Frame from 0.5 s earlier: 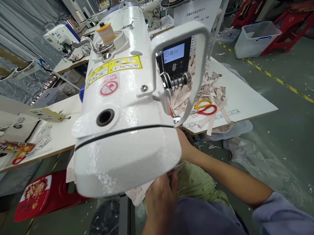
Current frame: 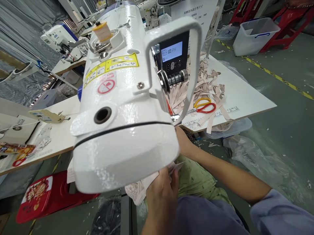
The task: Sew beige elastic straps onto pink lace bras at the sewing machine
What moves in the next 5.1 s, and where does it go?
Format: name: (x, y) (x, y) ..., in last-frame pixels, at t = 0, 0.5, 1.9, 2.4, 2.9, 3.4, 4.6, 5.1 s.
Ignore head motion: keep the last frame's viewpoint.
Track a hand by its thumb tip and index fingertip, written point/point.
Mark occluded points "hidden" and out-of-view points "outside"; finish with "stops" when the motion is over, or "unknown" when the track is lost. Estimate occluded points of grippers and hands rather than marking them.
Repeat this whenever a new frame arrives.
pink lace bra: (142, 188) (141, 181) hidden hidden (149, 177) (145, 183) (141, 186) (141, 187)
red and yellow scissors: (202, 106) (202, 106) (202, 106) (202, 106) (202, 106) (202, 106) (227, 166) (197, 185)
left hand: (169, 171)/(159, 153) (170, 171)/(151, 156) unknown
right hand: (161, 136)/(160, 136) (168, 134)/(166, 128) unknown

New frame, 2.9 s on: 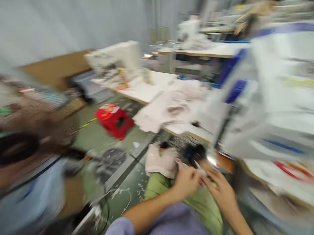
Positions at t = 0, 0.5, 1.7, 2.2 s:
red and yellow scissors: (290, 170) (290, 170) outside (204, 212)
right hand: (189, 167)/(188, 160) (190, 183)/(188, 179) outside/(264, 224) (207, 216)/(202, 201)

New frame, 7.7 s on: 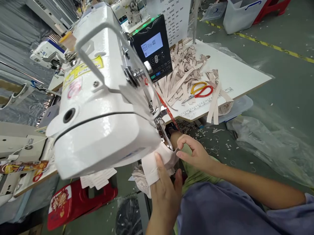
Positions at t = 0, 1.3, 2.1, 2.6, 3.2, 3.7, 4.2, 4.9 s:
pink lace bra: (153, 166) (164, 192) (161, 180) (175, 178) (192, 175) (196, 160) (190, 162) (188, 166)
beige elastic strap: hidden hidden hidden hidden hidden hidden (200, 74) (210, 79)
left hand: (174, 169)/(158, 156) (185, 180)/(184, 166) (190, 190)/(195, 197) unknown
right hand: (177, 151)/(181, 150) (200, 165)/(206, 171) (201, 172)/(200, 179) unknown

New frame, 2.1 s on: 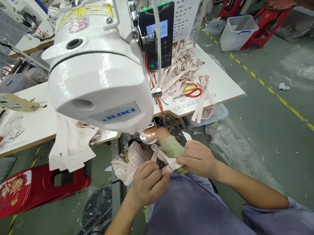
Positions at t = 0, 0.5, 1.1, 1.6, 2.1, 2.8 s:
pink lace bra: (142, 162) (156, 162) (171, 161) (176, 150) (171, 152) (168, 154)
beige elastic strap: hidden hidden hidden hidden (193, 76) (202, 80)

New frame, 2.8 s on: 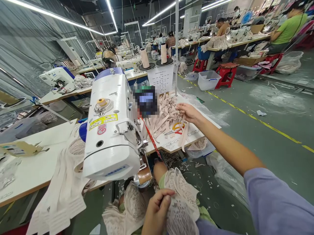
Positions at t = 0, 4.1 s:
pink lace bra: (164, 199) (149, 192)
left hand: (169, 196)/(173, 196) (142, 186)/(148, 180)

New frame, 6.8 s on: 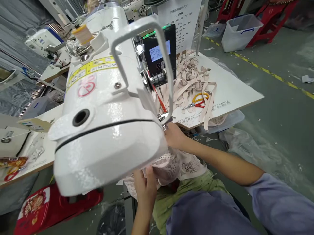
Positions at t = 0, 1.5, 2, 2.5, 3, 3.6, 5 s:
pink lace bra: (167, 167) (195, 189) (172, 182) (167, 178) (161, 185) (170, 191) (163, 188)
beige elastic strap: hidden (171, 151) (188, 154) (200, 155) (176, 181) (181, 164) (169, 183)
left hand: (149, 165)/(146, 157) (184, 186)/(189, 183) (164, 190)/(160, 196) (146, 172)/(149, 168) (176, 187)/(174, 179) (168, 187)/(176, 181) (167, 185)/(170, 189)

